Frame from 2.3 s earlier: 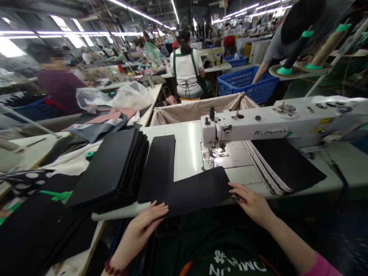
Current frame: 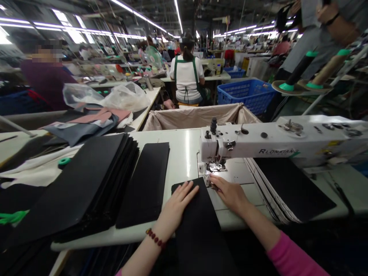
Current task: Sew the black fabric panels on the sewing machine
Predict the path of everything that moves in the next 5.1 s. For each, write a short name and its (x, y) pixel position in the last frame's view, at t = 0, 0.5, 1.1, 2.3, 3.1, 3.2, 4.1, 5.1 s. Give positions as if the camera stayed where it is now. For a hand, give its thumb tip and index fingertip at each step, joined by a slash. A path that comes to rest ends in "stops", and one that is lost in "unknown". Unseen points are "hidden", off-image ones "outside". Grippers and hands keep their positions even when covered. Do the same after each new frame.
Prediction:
black fabric panel: (200, 234) (195, 219) (199, 216) (197, 206) (196, 184) (196, 180) (192, 160) (191, 148)
left hand: (183, 201)/(196, 189) (202, 190)/(207, 180) (205, 189)/(209, 174) (202, 186)/(209, 178) (200, 185)/(208, 178) (200, 185)/(208, 178) (199, 185)/(208, 178) (201, 181)/(205, 169)

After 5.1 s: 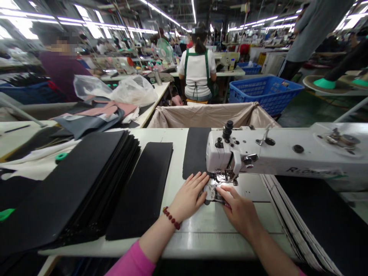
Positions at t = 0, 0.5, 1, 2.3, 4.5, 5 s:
black fabric panel: (197, 152) (197, 151) (200, 197) (200, 223) (70, 180) (72, 180)
black fabric panel: (328, 219) (328, 219) (328, 219) (328, 219) (328, 219) (266, 246)
small thread snips: (221, 202) (223, 200) (232, 199) (275, 274) hidden hidden
left hand: (206, 193)/(211, 178) (206, 193)/(207, 174) (207, 273)/(211, 240) (255, 259)/(257, 262) (38, 239)/(61, 216) (142, 243)/(149, 224)
right hand: (228, 203)/(218, 188) (227, 201)/(219, 188) (235, 202)/(224, 188) outside unknown

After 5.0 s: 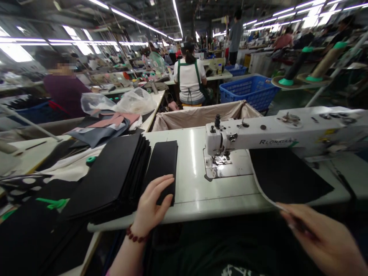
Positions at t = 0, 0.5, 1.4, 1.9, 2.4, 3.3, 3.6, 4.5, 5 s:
black fabric panel: (252, 195) (206, 220) (208, 205) (208, 201) (207, 201) (206, 192) (205, 184) (202, 163) (199, 154)
small thread snips: hidden (223, 190) (219, 175) stops
left hand: (170, 195)/(173, 181) (212, 199)/(215, 183) (215, 182)/(214, 167) (215, 182)/(215, 166) (215, 181)/(215, 166) (213, 180)/(215, 170) (212, 180)/(216, 172) (211, 179)/(215, 171) (210, 178)/(214, 171)

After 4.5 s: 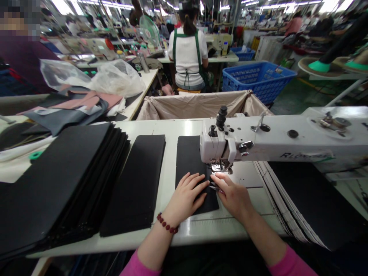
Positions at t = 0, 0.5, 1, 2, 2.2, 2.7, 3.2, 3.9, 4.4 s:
black fabric panel: (195, 170) (191, 158) (190, 147) (190, 144) (189, 144) (189, 144) (190, 154) (165, 231) (181, 219)
small thread snips: (216, 188) (216, 187) (216, 189) (217, 189) (217, 189) (217, 189) (216, 187) (218, 249) (263, 253)
left hand: (204, 194)/(210, 183) (203, 192)/(209, 182) (206, 187)/(208, 172) (206, 182)/(207, 166) (206, 182)/(207, 166) (206, 183)/(207, 167) (203, 192)/(205, 183) (104, 268)/(142, 264) (232, 243)/(229, 235)
right hand: (222, 189)/(212, 176) (222, 189)/(212, 176) (222, 189)/(213, 176) (222, 189)/(213, 177) (222, 189)/(213, 177) (222, 189)/(213, 177) (222, 190)/(213, 179) (222, 251)/(210, 225) (257, 255)/(255, 248)

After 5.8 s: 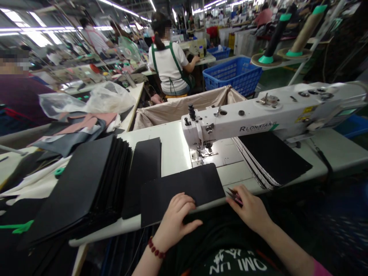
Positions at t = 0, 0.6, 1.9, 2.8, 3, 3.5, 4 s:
black fabric panel: (182, 192) (198, 217) (76, 184) stops
black fabric panel: (275, 156) (275, 156) (275, 156) (198, 212) (195, 209) (199, 203) (199, 202)
small thread snips: (235, 197) (247, 182) (292, 192) (207, 182) (203, 171) (206, 169) (206, 169)
left hand: (198, 218)/(197, 207) (137, 215)/(140, 212) (93, 213)/(90, 196) (199, 198)/(201, 180) (194, 190)/(194, 175) (201, 177)/(201, 164) (200, 178)/(201, 165)
right hand: (229, 199)/(230, 194) (239, 187)/(239, 188) (289, 191)/(280, 175) (205, 185)/(198, 180) (207, 171)/(198, 164) (209, 169)/(202, 160) (209, 169)/(202, 161)

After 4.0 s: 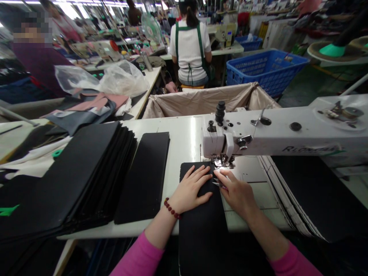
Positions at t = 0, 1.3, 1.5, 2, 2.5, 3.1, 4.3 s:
black fabric panel: (202, 217) (203, 209) (202, 201) (201, 184) (199, 168) (196, 154) (194, 140)
left hand: (211, 194)/(214, 178) (208, 189)/(213, 176) (207, 188)/(212, 175) (207, 188)/(211, 175) (206, 187)/(211, 175) (205, 186)/(209, 174) (207, 183)/(206, 164)

